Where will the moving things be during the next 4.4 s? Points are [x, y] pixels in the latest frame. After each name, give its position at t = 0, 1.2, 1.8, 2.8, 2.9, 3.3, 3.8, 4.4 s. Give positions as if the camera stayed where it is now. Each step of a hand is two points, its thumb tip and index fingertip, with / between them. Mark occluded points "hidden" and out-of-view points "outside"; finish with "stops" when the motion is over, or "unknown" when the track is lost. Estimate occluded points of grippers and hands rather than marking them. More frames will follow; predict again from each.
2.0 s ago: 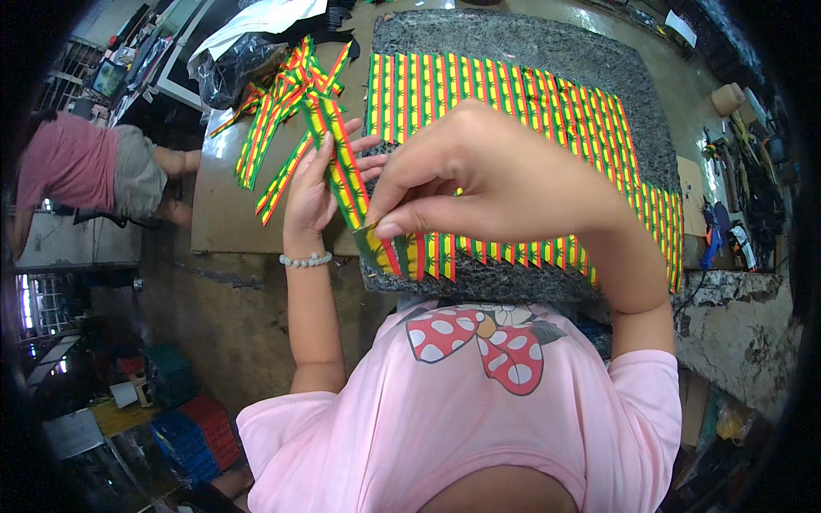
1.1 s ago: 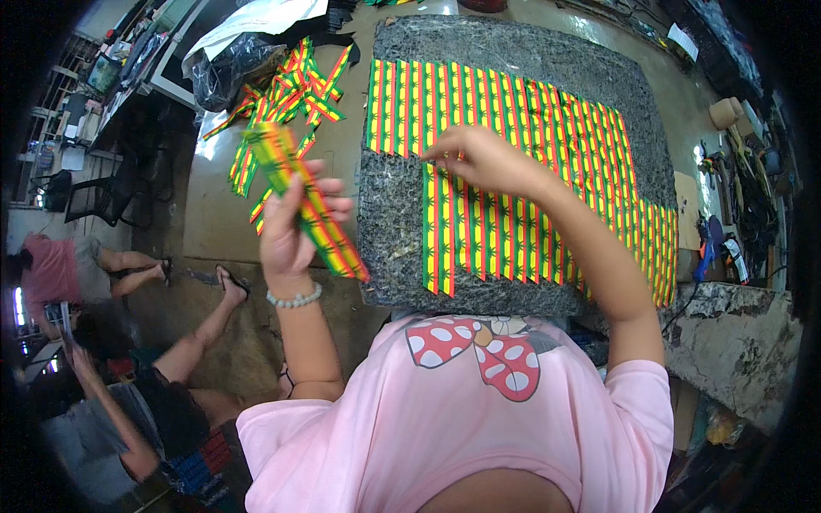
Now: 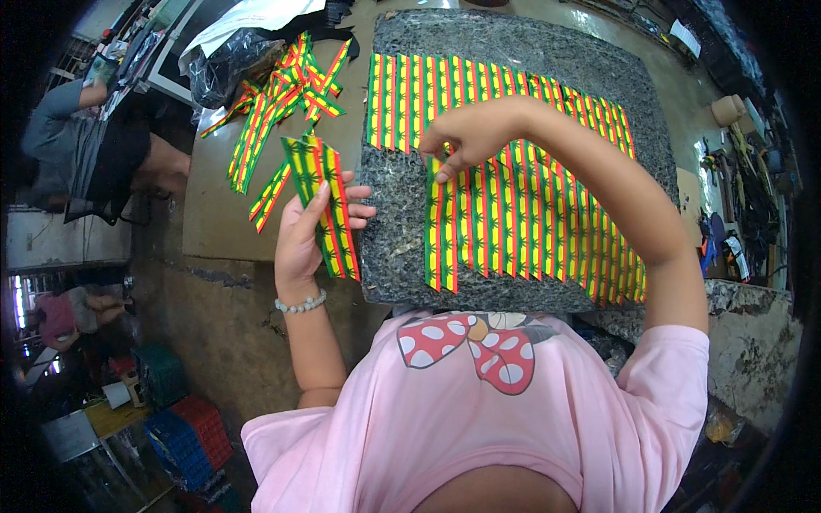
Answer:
bunch of green, yellow and red ribbon strips: [326, 208] [382, 186] [410, 201] [390, 215] [390, 216] [390, 215] [389, 216] hidden
green, yellow and red ribbon strip: [441, 226] [441, 339] [416, 180] hidden hidden hidden hidden hidden
green, yellow and red ribbon strip: [472, 221] [472, 221] [472, 221] [472, 221] [472, 221] [472, 221] [465, 208] [473, 195]
left hand: [317, 184]/[345, 174] [382, 158]/[407, 151] [412, 169]/[431, 161] [383, 185]/[406, 177] stops
right hand: [441, 183]/[441, 173] [454, 323]/[433, 310] [437, 106]/[436, 92] [482, 280]/[478, 267] [483, 278]/[479, 267] [474, 278]/[472, 260] [480, 282]/[471, 264] [496, 189]/[494, 195]

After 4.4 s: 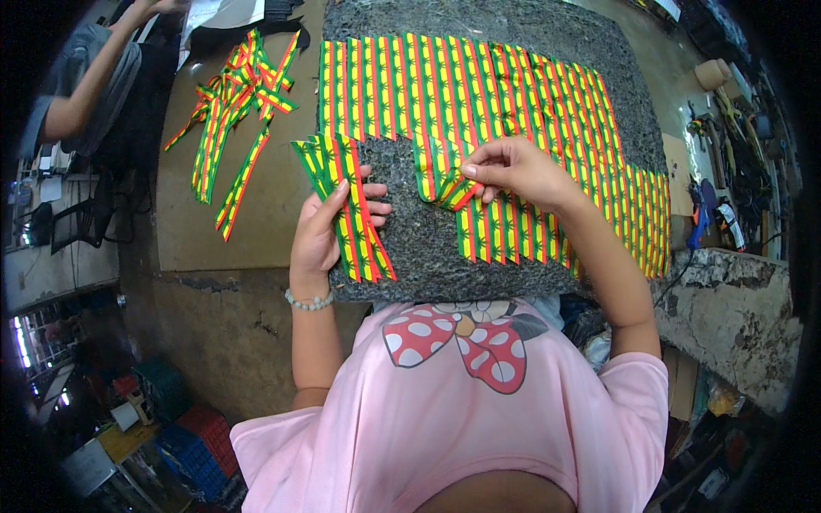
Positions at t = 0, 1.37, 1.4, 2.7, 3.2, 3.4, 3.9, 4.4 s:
bunch of green, yellow and red ribbon strips: hidden [352, 209] [352, 209] [369, 209] [408, 199] [395, 179] [404, 197] [426, 213]
green, yellow and red ribbon strip: [440, 177] [430, 190] [430, 190] [439, 243] [398, 101] [408, 163] [412, 158] [436, 1]
right hand: [463, 170]/[462, 175] [452, 268]/[437, 250] [451, 269]/[434, 250] [497, 263]/[477, 240] [437, 125]/[411, 99] [432, 258]/[414, 239] [452, 249]/[434, 228] outside

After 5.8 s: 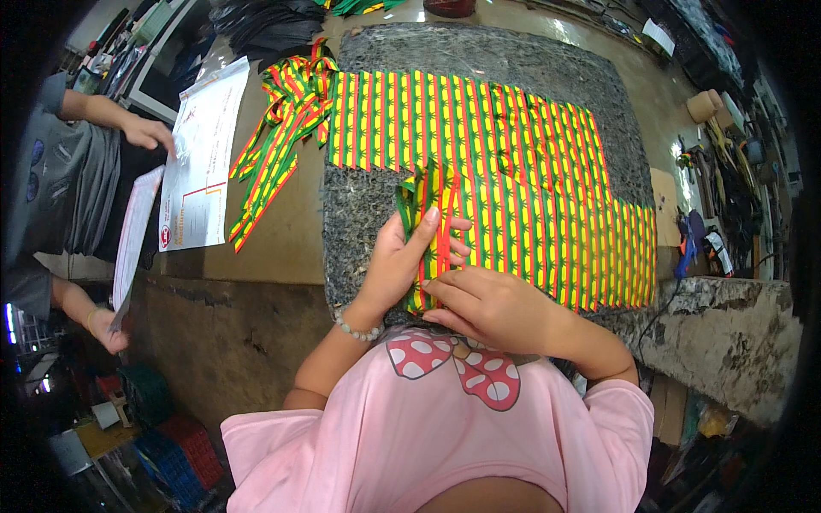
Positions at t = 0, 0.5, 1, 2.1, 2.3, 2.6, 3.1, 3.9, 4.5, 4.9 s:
bunch of green, yellow and red ribbon strips: [430, 237] [468, 235] [445, 267] [369, 224] [370, 224] [372, 224] [376, 227] [388, 226] [382, 229] [374, 208]
left hand: [430, 205]/[446, 203] [459, 260]/[472, 209] [457, 259]/[465, 259] [348, 178]/[384, 184] [349, 178]/[385, 186] [355, 179]/[389, 190] [359, 181]/[392, 189] [372, 184]/[403, 190] [374, 189]/[393, 191] [430, 280]/[450, 234]
right hand: [429, 326]/[432, 293] [462, 289]/[474, 241] [563, 167]/[579, 134] [471, 298]/[468, 281] [475, 297]/[466, 280] [479, 300]/[480, 293] [470, 299]/[470, 280] [486, 304]/[479, 288] [477, 291]/[478, 284] [477, 282]/[475, 274]

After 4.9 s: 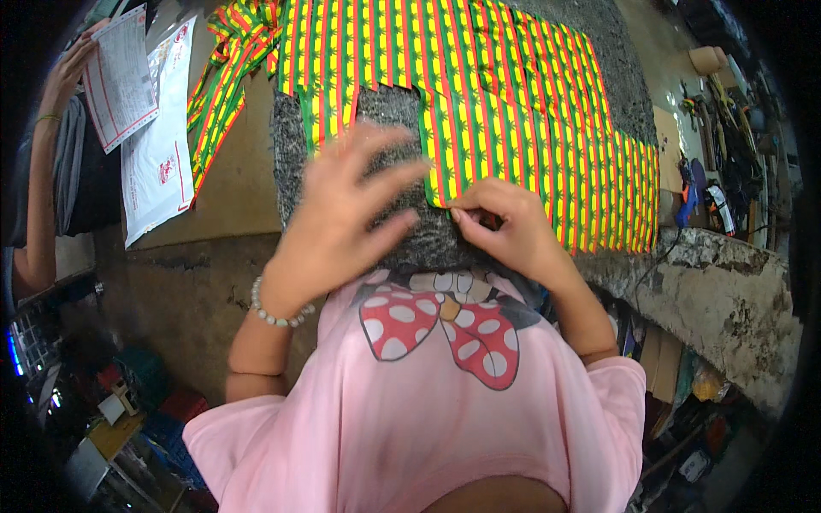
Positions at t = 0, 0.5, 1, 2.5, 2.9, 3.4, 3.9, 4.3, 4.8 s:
green, yellow and red ribbon strip: [440, 151] [446, 122] [442, 140] [439, 118] [399, 234] [311, 41] [295, 161] hidden hidden
left hand: [401, 216]/[422, 158] [439, 224]/[452, 196] [460, 187]/[457, 176] [413, 92]/[442, 75] [414, 96]/[441, 60] [242, 83]/[255, 68] [200, 350]/[214, 352] [195, 493]/[204, 493] [463, 231]/[475, 199]
right hand: [459, 217]/[457, 208] [455, 214]/[456, 207] [483, 192]/[475, 180] [508, 172]/[476, 145] [517, 241]/[496, 213] [402, 120]/[360, 78] [340, 257]/[329, 216] [521, 216]/[519, 199] [491, 235]/[490, 217]

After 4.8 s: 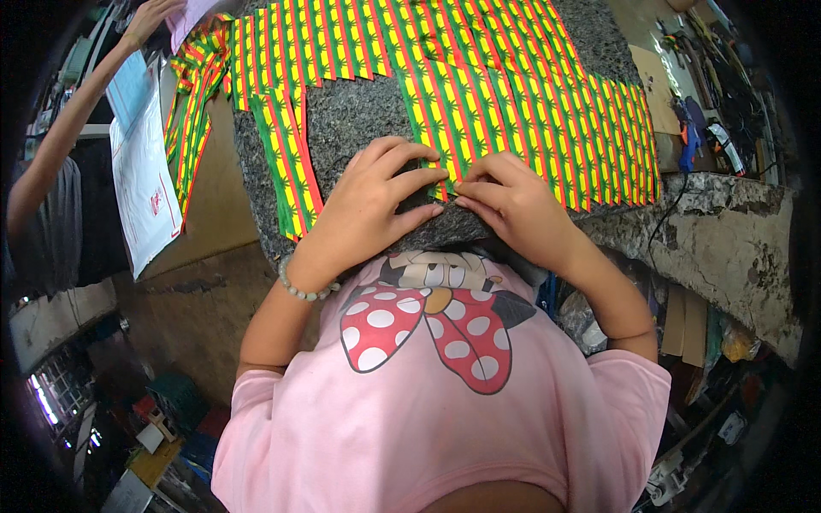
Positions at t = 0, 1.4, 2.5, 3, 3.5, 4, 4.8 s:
green, yellow and red ribbon strip: [431, 128] [421, 92] [361, 75] [268, 105] [299, 126] [284, 162] hidden
left hand: [435, 208]/[440, 172] [402, 106]/[400, 63] [410, 56]/[411, 45] [201, 87]/[209, 75] [273, 158]/[270, 135] [268, 157]/[267, 140] [314, 162]/[307, 127]
right hand: [467, 208]/[462, 189] [465, 130]/[450, 114] [384, 72]/[375, 33] [318, 179]/[283, 156] [345, 148]/[317, 122] [325, 229]/[305, 208] [516, 170]/[511, 154]

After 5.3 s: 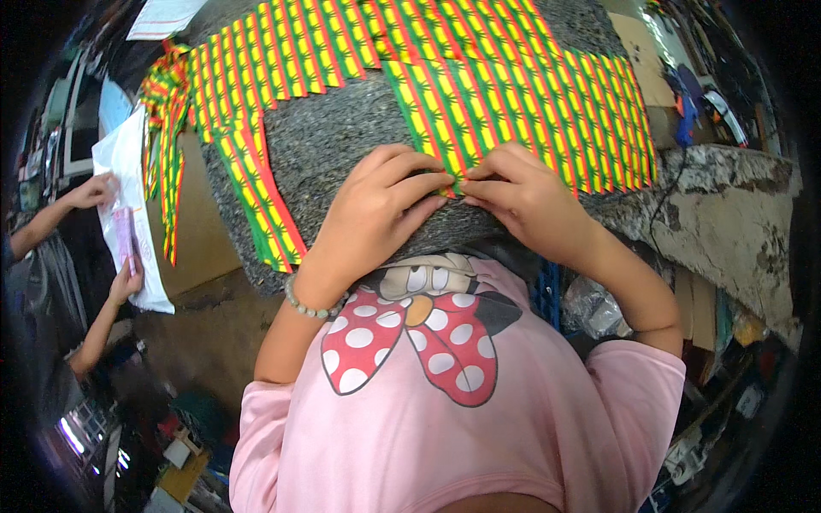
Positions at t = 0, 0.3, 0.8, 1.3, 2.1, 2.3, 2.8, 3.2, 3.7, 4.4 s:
green, yellow and red ribbon strip: [428, 122] [427, 117] [424, 110] [441, 107] [236, 190] [253, 194] hidden hidden hidden hidden
left hand: [437, 204]/[445, 177] [454, 193]/[456, 170] [449, 188]/[458, 163] [424, 153]/[405, 96] [247, 133]/[197, 77] [256, 138]/[221, 85] [386, 196]/[392, 165] [467, 197]/[478, 173] [469, 180]/[478, 158] [477, 184]/[483, 162]
right hand: [478, 205]/[473, 190] [484, 191]/[478, 175] [475, 187]/[457, 147] [489, 148]/[453, 123] [332, 267]/[290, 250] [295, 267]/[271, 244] [507, 182]/[501, 163] [510, 202]/[507, 186] [493, 199]/[499, 172] [505, 190]/[510, 173]

